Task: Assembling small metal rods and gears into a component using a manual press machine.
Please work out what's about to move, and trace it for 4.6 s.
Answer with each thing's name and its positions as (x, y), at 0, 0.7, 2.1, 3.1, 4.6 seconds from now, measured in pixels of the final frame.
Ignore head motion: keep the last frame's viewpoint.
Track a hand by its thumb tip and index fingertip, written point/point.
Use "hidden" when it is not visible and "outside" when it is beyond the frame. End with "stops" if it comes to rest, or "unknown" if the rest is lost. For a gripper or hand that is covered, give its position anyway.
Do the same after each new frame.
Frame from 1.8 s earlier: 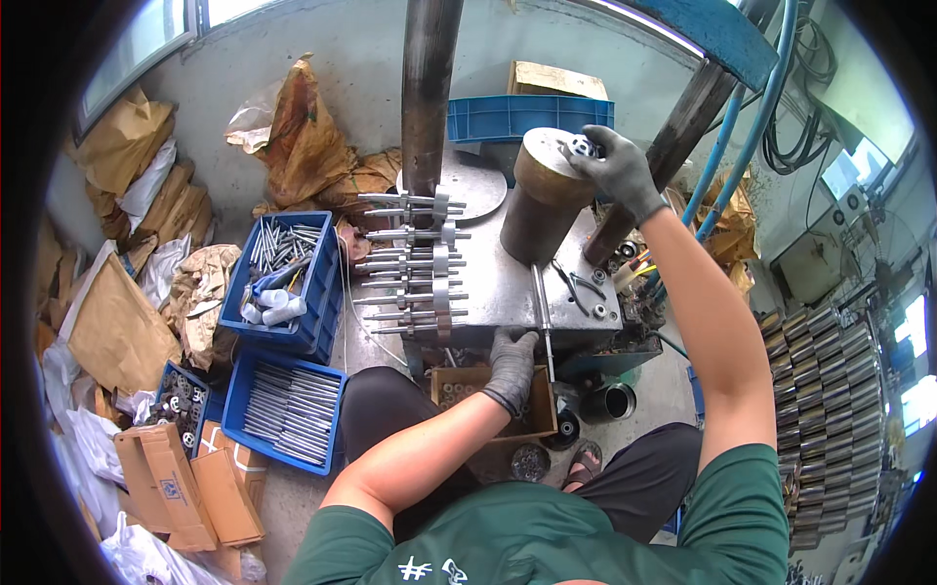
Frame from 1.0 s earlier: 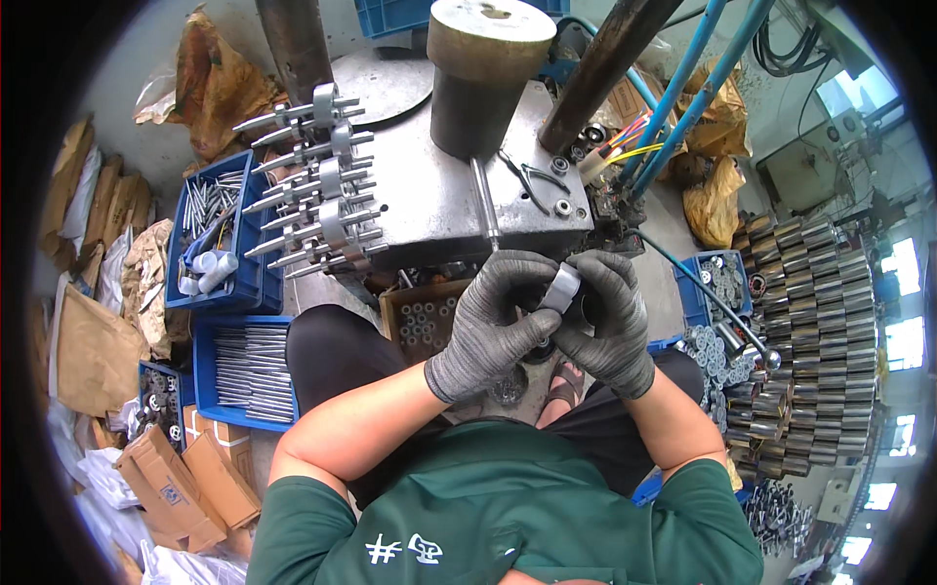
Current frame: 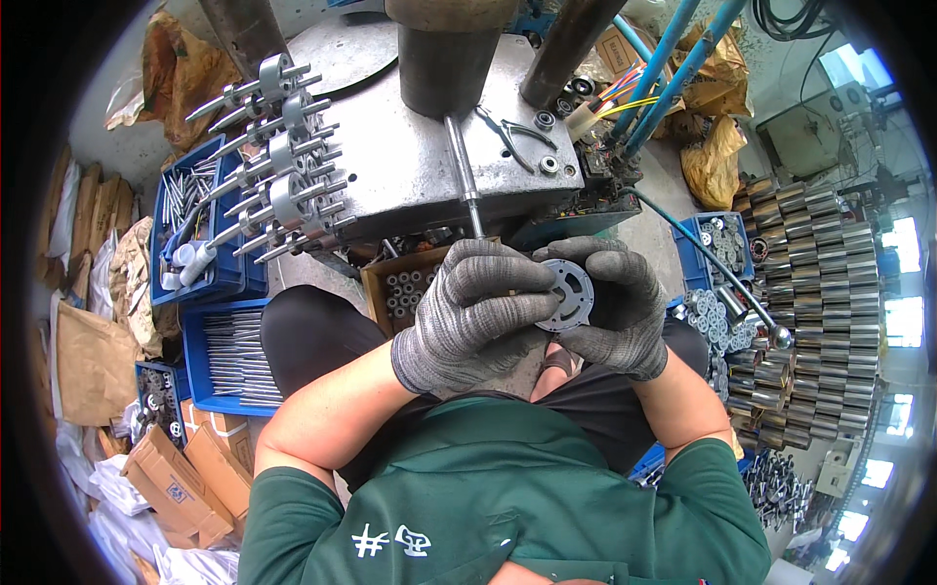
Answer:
round slotted metal rotor disc: (562, 295) (485, 206) (471, 255) (474, 258) (479, 277)
green-handled snap ring pliers: (511, 135) (511, 135) (511, 268) (520, 315) (500, 291)
left hand: (547, 347)/(560, 307) (448, 186)/(489, 175) (450, 206)/(515, 205) (451, 195)/(530, 199) (472, 220)/(535, 227)
right hand: (563, 355)/(591, 259) (539, 213)/(534, 187) (544, 291)/(503, 233) (554, 354)/(488, 322) (536, 316)/(488, 264)

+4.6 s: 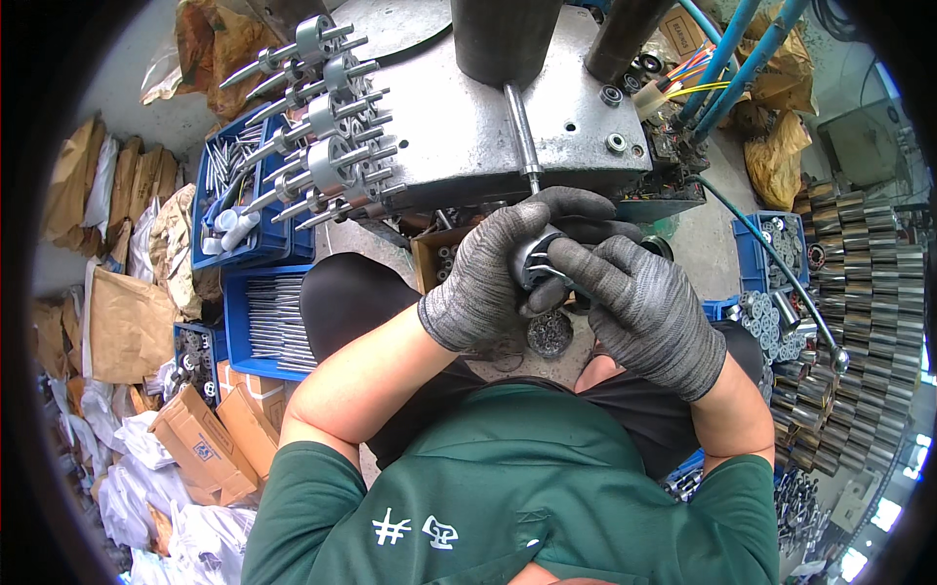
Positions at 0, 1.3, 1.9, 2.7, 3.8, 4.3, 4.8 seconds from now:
green-handled snap ring pliers: (559, 275) (554, 281) (524, 379) (541, 270) (533, 261) stops
left hand: (535, 194)/(603, 208) (536, 205)/(594, 215) (523, 196)/(605, 220) (507, 188)/(594, 192) (506, 181)/(583, 188) stops
right hand: (596, 306)/(549, 245) (593, 310)/(545, 256) (559, 386)/(495, 373) (555, 302)/(540, 259) (569, 288)/(533, 247) (568, 283)/(533, 247) (571, 290)/(538, 248)

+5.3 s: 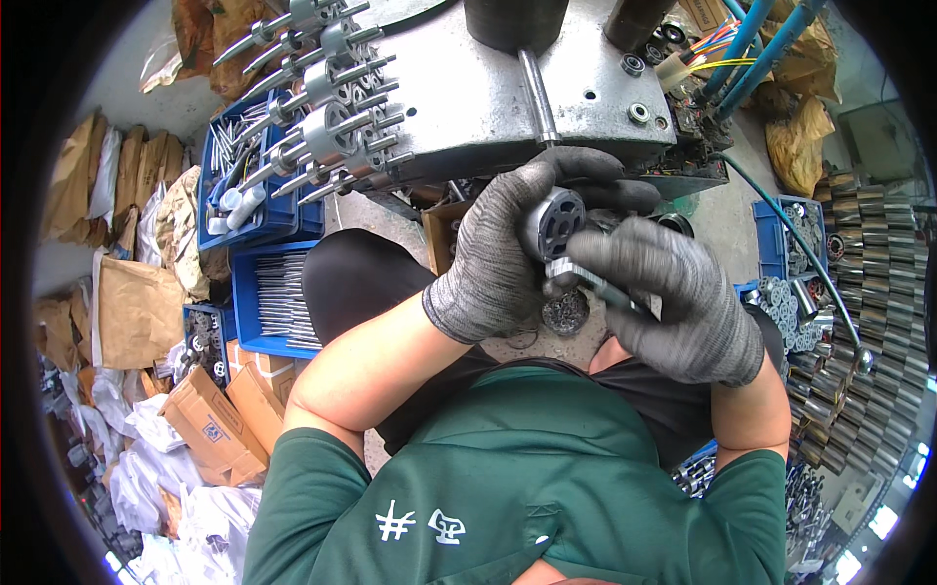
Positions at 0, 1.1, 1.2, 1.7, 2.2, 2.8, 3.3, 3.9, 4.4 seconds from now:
round slotted metal rotor disc: (553, 224) (585, 265) (594, 273) (571, 240) (575, 250) (579, 264) (542, 211) (562, 178) (516, 173)
green-handled snap ring pliers: (589, 281) (713, 237) (694, 242) (668, 221) (622, 70) (603, 70) stops
left hand: (537, 153)/(613, 164) (619, 220)/(634, 226) (636, 230)/(648, 235) (594, 193)/(601, 207) (591, 330)/(601, 309) (565, 255)/(603, 233) (535, 240)/(550, 146) (573, 206)/(570, 161) (486, 141)/(525, 150)
right hand: (603, 304)/(568, 245) (702, 257)/(706, 212) (686, 260)/(688, 216) (671, 243)/(653, 206) (611, 59)/(614, 47) (635, 135)/(637, 111) (607, 233)/(606, 201) (621, 141)/(616, 131) (540, 130)/(565, 112)

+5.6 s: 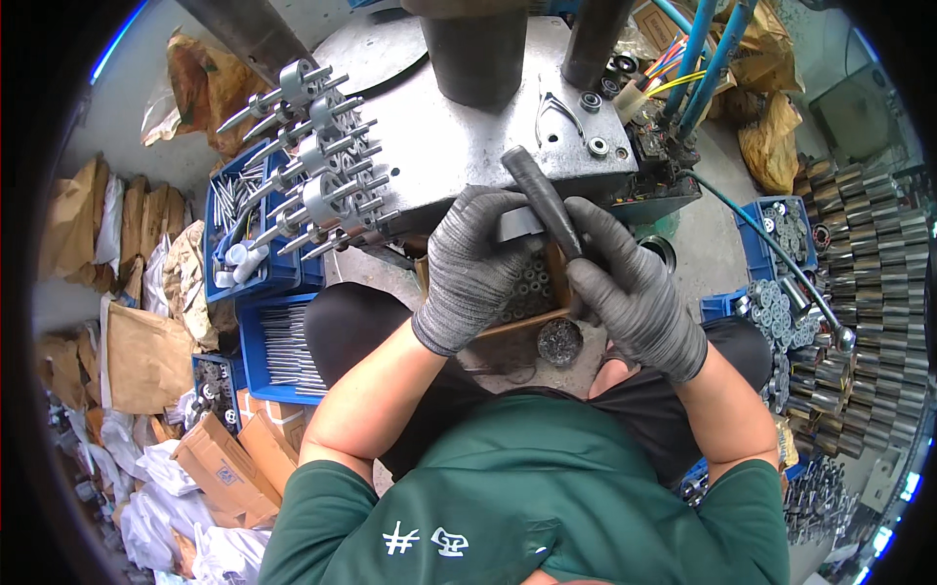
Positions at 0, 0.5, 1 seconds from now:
long steel shaft with collar: (546, 208) (667, 230) (674, 197)
left hand: (536, 237)/(526, 200) (510, 266)/(554, 233) (555, 251)/(540, 202)
right hand: (578, 269)/(573, 197) (706, 262)/(607, 221) (661, 257)/(681, 175)

